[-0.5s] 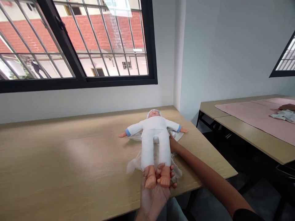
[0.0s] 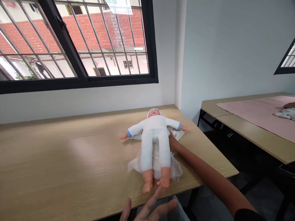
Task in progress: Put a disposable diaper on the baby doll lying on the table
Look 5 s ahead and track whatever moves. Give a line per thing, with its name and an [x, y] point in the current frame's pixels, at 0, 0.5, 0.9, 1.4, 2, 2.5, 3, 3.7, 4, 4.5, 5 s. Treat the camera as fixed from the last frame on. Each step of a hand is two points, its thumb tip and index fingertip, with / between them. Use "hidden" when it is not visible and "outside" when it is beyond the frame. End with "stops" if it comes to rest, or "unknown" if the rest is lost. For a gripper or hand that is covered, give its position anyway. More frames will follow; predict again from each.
left hand: [139, 198]/[161, 188] [150, 122]/[151, 126] [151, 129]/[151, 129] [149, 130]/[150, 130] [148, 131]/[148, 133] [154, 136]/[148, 133] [152, 133]/[148, 133] [153, 130]/[153, 132] [153, 128]/[153, 131] [153, 127]/[152, 131] [153, 130]/[150, 130]

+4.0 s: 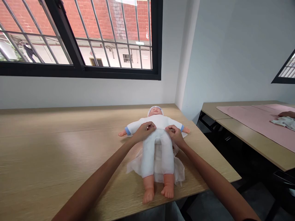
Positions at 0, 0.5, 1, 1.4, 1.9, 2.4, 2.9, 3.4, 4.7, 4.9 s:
left hand: [156, 127]/[155, 130] [157, 126]/[154, 130] [156, 129]/[152, 129] [159, 133]/[158, 130] [159, 130]/[158, 133] [159, 130]/[158, 133] [159, 129]/[159, 130] [158, 129]/[159, 129] [152, 148]/[150, 130] [149, 148]/[151, 130]
right hand: [166, 128]/[166, 130] [167, 128]/[167, 130] [168, 128]/[168, 130] [168, 129]/[168, 130] [168, 128]/[168, 130] [168, 128]/[168, 130] [168, 128]/[168, 130] [168, 128]/[168, 130] [165, 165]/[170, 166] [173, 157]/[172, 161]

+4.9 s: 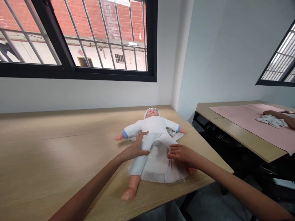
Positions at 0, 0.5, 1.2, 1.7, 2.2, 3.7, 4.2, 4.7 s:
baby doll in white suit: [154, 132] [154, 132] [154, 133] [154, 133] [153, 133] [158, 124] stops
white disposable diaper: [158, 161] [156, 162] [158, 162] [158, 161] [156, 160] [161, 132] stops
right hand: [172, 158]/[171, 162] [169, 162]/[171, 162] [176, 162]/[167, 160] [170, 159]/[167, 160] [171, 157]/[166, 159] [173, 128]/[174, 133] [173, 129]/[173, 133] [171, 127]/[171, 129]

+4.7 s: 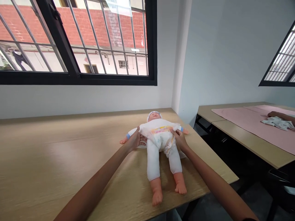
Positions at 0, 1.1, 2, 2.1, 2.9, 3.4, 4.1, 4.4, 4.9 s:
white disposable diaper: [160, 136] [161, 137] [162, 137] [162, 135] [163, 136] [157, 135] stops
left hand: [141, 124]/[148, 136] [140, 126]/[138, 124] [153, 135]/[145, 142] [153, 136]/[145, 140] [160, 134]/[159, 132] [173, 136]/[171, 137] [174, 139]/[173, 136] [175, 139]/[172, 141] [174, 139]/[171, 141]
right hand: [171, 129]/[171, 132] [172, 131]/[173, 132] [173, 130]/[172, 131] [172, 130]/[171, 131] [174, 129]/[174, 129] [175, 159]/[177, 157] [173, 135]/[174, 137] [173, 132]/[173, 134] [177, 149]/[178, 144]

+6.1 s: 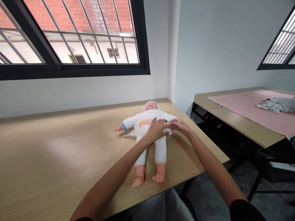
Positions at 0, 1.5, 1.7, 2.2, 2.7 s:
left hand: [168, 132]/[170, 129] [164, 122]/[164, 119] [164, 121]/[163, 118] [168, 129]/[164, 126] [162, 139]/[163, 134]
right hand: [169, 124]/[170, 122] [166, 125]/[165, 122] [166, 124]/[166, 124] [169, 119]/[171, 119] [164, 123]/[164, 124]

